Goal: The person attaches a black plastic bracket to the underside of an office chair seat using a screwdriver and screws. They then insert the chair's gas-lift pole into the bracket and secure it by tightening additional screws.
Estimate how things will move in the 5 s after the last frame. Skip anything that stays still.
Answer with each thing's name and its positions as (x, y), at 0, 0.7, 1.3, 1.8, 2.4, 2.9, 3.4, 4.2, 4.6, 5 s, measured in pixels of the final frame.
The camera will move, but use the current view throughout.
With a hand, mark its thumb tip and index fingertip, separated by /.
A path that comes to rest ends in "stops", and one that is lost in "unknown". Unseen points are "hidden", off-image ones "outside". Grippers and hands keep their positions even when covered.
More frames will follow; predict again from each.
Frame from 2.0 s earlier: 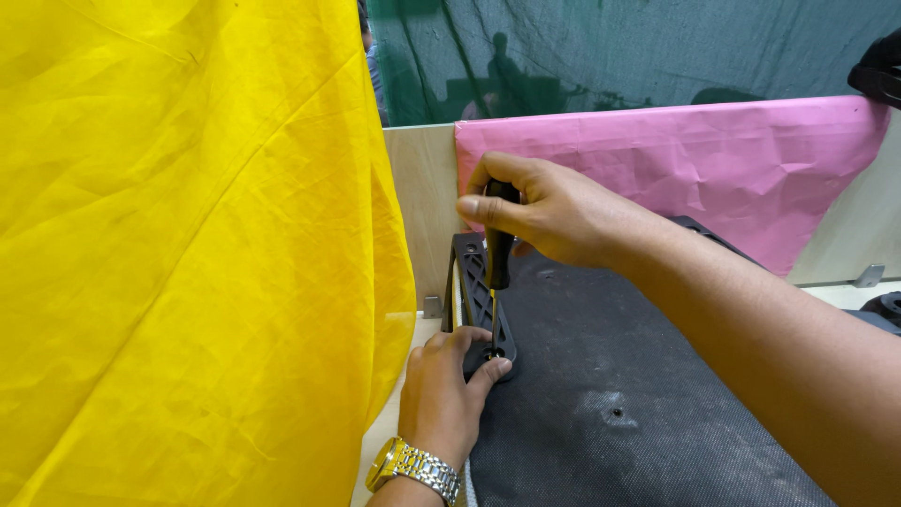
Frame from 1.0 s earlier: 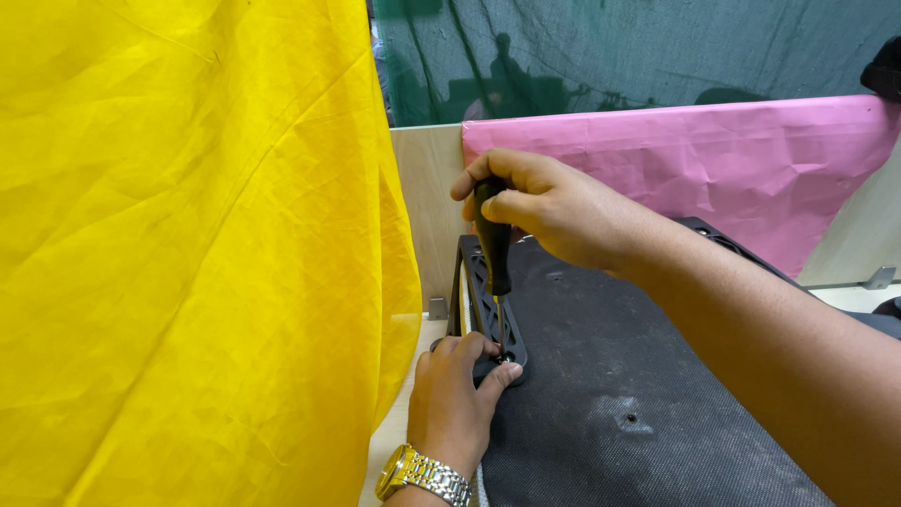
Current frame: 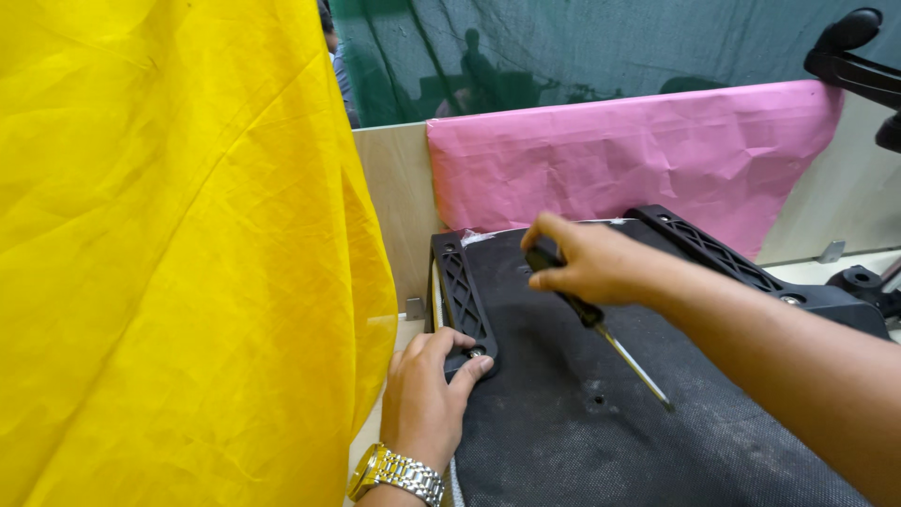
screwdriver with glossy black handle and thick shaft: (591, 317) (586, 359) (573, 342) stops
screwdriver with black handle and thin shaft: hidden hidden outside outside outside outside outside (781, 265) (624, 243) (531, 225)
left hand: (488, 362)/(467, 343) (546, 372)/(529, 340) (746, 355)/(670, 319) (866, 320)/(798, 283) outside/(869, 352) outside/(881, 348) outside/(866, 297) (627, 259)/(620, 290) (532, 285)/(506, 329) (509, 375)/(495, 340)
right hand: (524, 284)/(522, 241) (568, 355)/(542, 284) (796, 306)/(750, 294) (884, 334)/(858, 333) outside/(885, 376) outside/(900, 373) (899, 334)/(882, 311) (738, 239)/(726, 245) (632, 198)/(620, 210) (506, 188)/(531, 153)

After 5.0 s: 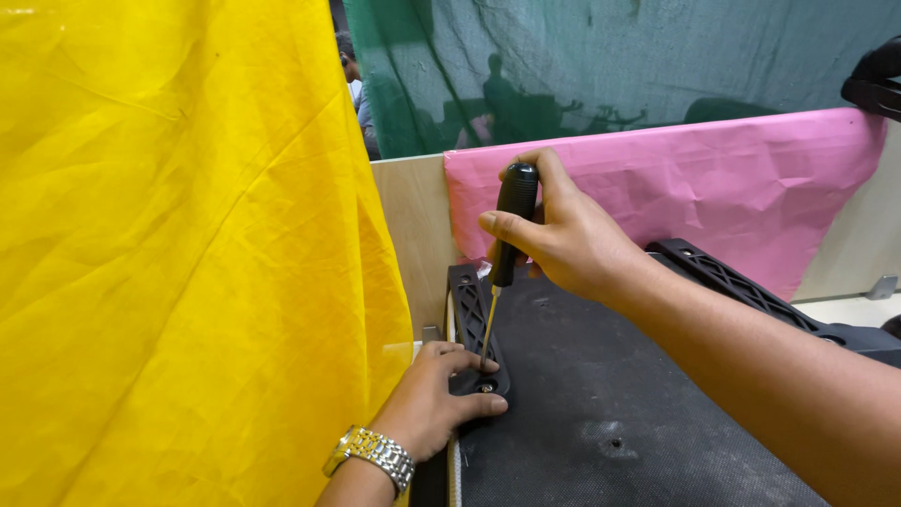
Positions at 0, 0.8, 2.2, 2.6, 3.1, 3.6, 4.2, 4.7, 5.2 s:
screwdriver with black handle and thin shaft: (503, 265) (468, 280) (478, 277) (470, 280) (474, 282) (480, 280) (465, 283) (470, 273) (468, 280)
left hand: (498, 401)/(486, 364) (502, 395)/(479, 365) (498, 393)/(478, 360) (500, 393)/(479, 364) (497, 392)/(477, 364) (496, 391)/(480, 359) (497, 384)/(483, 364) (489, 372)/(474, 370) (494, 377)/(472, 376)
right hand: (489, 221)/(515, 185) (447, 251)/(441, 201) (472, 246)/(471, 209) (463, 260)/(458, 230) (468, 260)/(474, 243) (463, 247)/(479, 229) (463, 261)/(460, 248) (441, 236)/(448, 207) (429, 259)/(443, 221)

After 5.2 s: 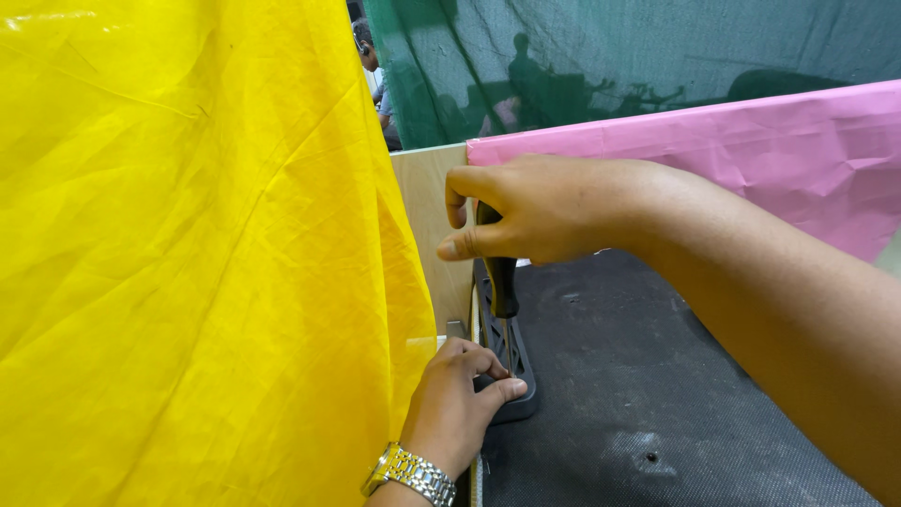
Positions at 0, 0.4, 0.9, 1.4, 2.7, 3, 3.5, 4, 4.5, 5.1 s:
screwdriver with black handle and thin shaft: (503, 292) (509, 290) (507, 293) (499, 290) (490, 287) (474, 289) (493, 286) (530, 298) (539, 301) (521, 295)
left hand: (521, 386)/(497, 384) (522, 385)/(503, 380) (520, 388)/(502, 384) (509, 375)/(502, 376) (503, 360)/(499, 367) (502, 357)/(498, 366) (503, 356)/(496, 364) (512, 368)/(503, 370) (517, 370)/(508, 375) (507, 363)/(509, 376)
right hand: (455, 264)/(470, 223) (469, 255)/(476, 224) (478, 268)/(486, 250) (464, 247)/(485, 228) (446, 243)/(465, 226) (428, 243)/(437, 225) (453, 230)/(477, 219) (504, 245)/(527, 225) (529, 266)/(534, 242) (496, 242)/(521, 233)

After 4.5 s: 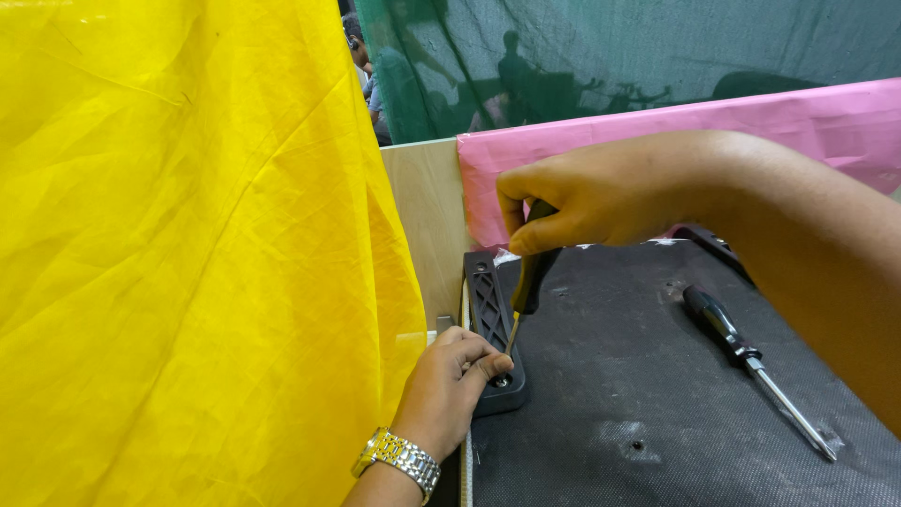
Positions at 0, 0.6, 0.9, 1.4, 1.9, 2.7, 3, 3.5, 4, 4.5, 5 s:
screwdriver with black handle and thin shaft: (528, 292) (510, 285) (488, 280) (488, 283) (505, 285) stops
right hand: (518, 257)/(523, 233) (485, 233)/(510, 224) (453, 226)/(488, 218) (451, 234)/(480, 219) (472, 237)/(497, 228) (469, 255)/(491, 235) (474, 260)/(478, 238) (468, 238)/(470, 224) (476, 250)/(464, 229) (492, 244)/(475, 232) (470, 251)/(475, 230)

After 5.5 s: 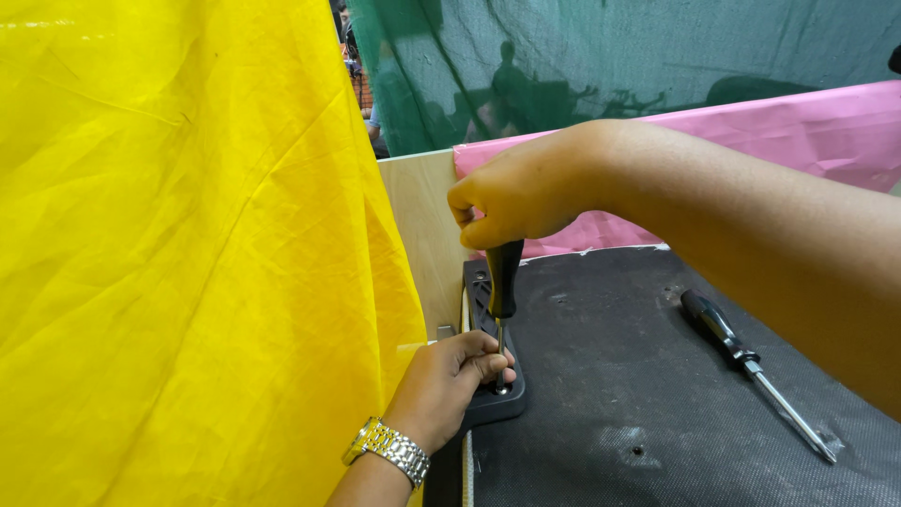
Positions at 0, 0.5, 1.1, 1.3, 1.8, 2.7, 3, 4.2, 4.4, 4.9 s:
right hand: (476, 242)/(481, 233) (465, 271)/(456, 247) (469, 251)/(474, 238) (465, 245)/(463, 235) (465, 245)/(465, 234) (490, 271)/(465, 242) (472, 264)/(447, 252) (461, 245)/(461, 234) (459, 252)/(459, 238) (464, 256)/(462, 250)

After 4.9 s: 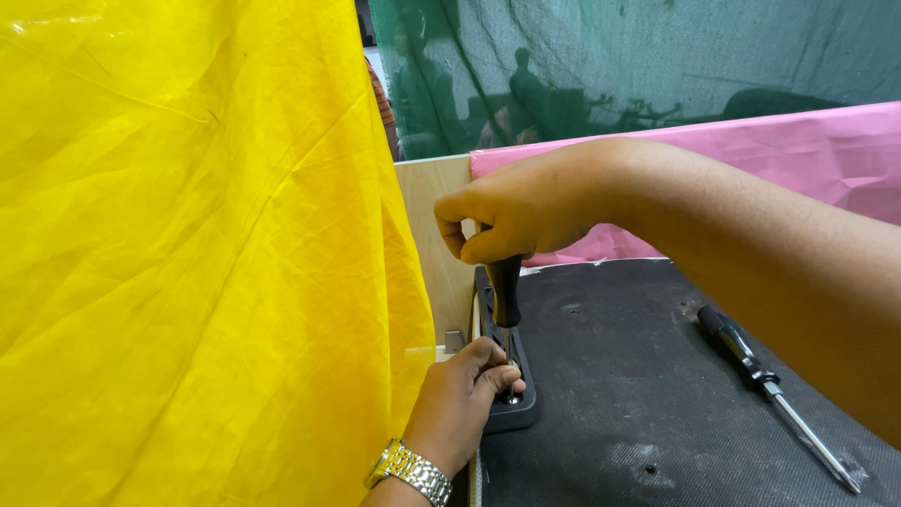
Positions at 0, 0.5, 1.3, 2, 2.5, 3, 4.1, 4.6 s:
right hand: (474, 263)/(472, 256) (479, 278)/(457, 261) (473, 259)/(465, 245) (490, 252)/(503, 236) (499, 264)/(494, 243) (501, 279)/(468, 257) (477, 269)/(486, 246) (504, 274)/(467, 250)

